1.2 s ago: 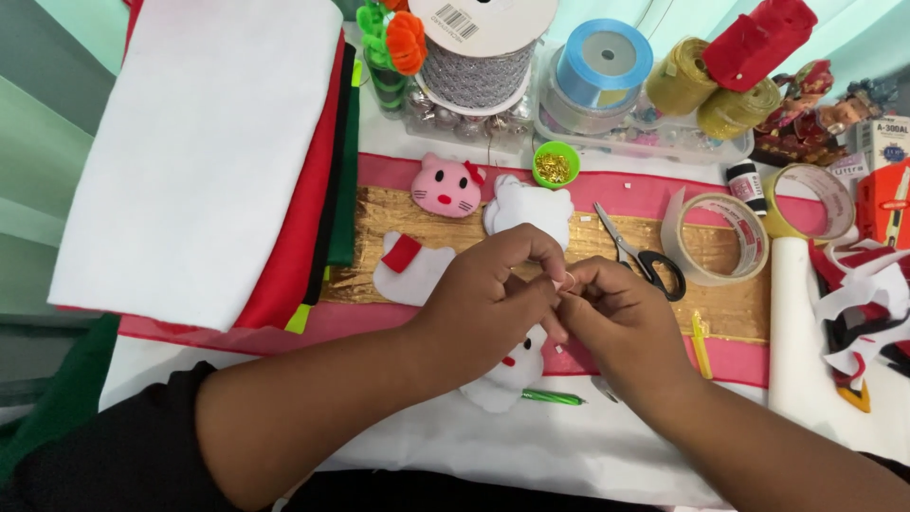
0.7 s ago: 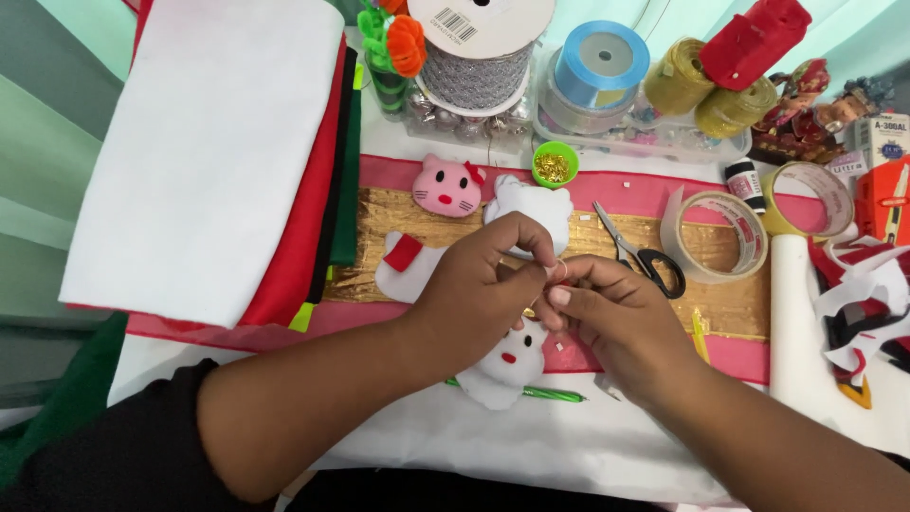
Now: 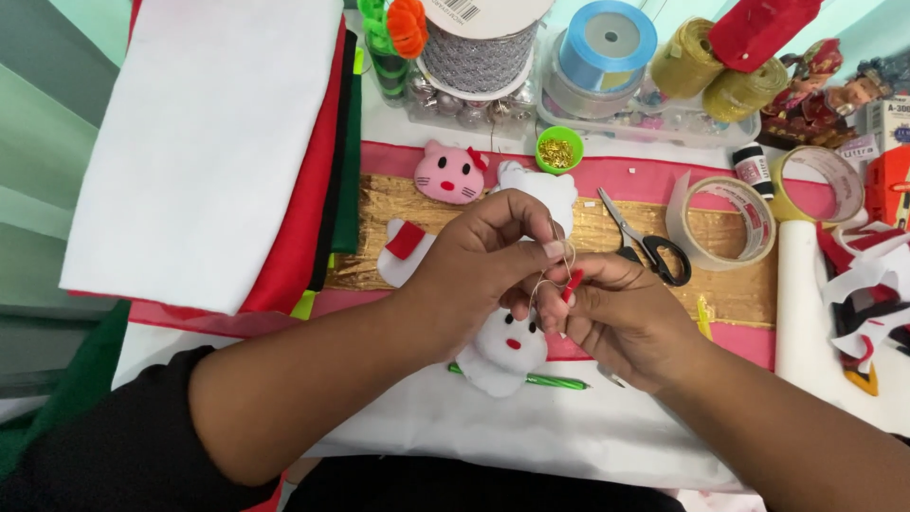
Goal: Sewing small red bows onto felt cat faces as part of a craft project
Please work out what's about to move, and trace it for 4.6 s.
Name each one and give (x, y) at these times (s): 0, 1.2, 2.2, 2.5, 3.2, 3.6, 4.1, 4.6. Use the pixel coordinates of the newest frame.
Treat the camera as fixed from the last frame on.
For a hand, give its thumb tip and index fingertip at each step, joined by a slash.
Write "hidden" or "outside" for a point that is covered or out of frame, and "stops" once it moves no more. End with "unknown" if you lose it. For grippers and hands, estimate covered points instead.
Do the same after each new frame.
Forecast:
small red felt bow: (572, 284) (543, 274) (516, 207) (521, 210) (500, 205) (491, 204) (497, 208) (525, 241)
sewing needle with white thread: (552, 266) (567, 251) (552, 235) (531, 225) (502, 211) (508, 218) (514, 223) (517, 224)
left hand: (563, 248)/(540, 243) (534, 245)/(547, 241) (488, 184)/(510, 132) (484, 180)/(503, 128) (470, 161)/(485, 122) (466, 160)/(475, 131) (464, 147)/(463, 134) (495, 176)/(510, 162)
right hand: (567, 303)/(554, 276) (615, 261)/(607, 258) (639, 298)/(628, 300) (619, 321)/(618, 327) (564, 331)/(565, 346) (584, 311)/(591, 323) (617, 309)/(621, 321) (561, 290)/(550, 267)

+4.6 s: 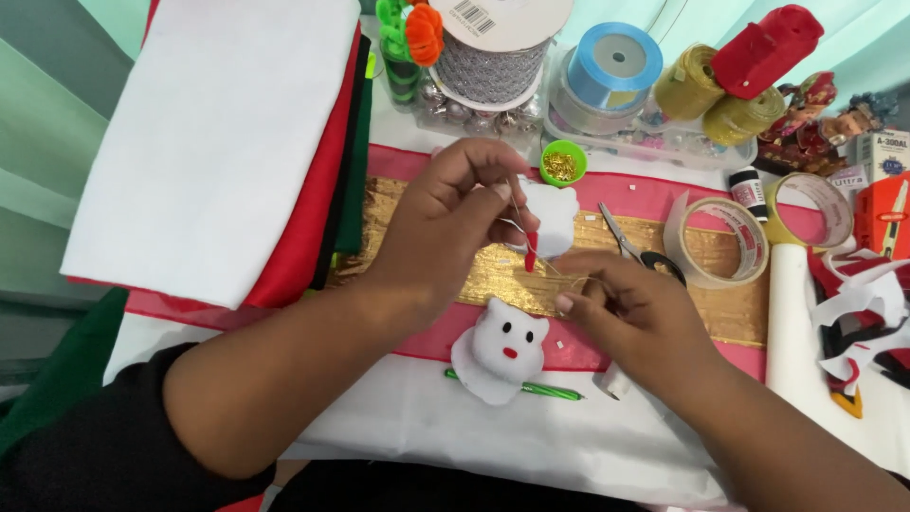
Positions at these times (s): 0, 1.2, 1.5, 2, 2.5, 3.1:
small red felt bow: (530, 252) (564, 259) (572, 259) (585, 300) (586, 259) (577, 268)
sewing needle with white thread: (523, 235) (543, 242) (566, 256) hidden hidden hidden
left hand: (505, 187)/(521, 174) (538, 235)/(551, 207) (546, 251)/(571, 220) (544, 293)/(614, 281) (533, 253)/(578, 224) (564, 289)/(581, 244)
right hand: (562, 302)/(553, 279) (572, 287)/(569, 278) (586, 283)/(575, 276) (606, 269)/(586, 287) (611, 258)/(606, 268) (605, 266)/(597, 279)

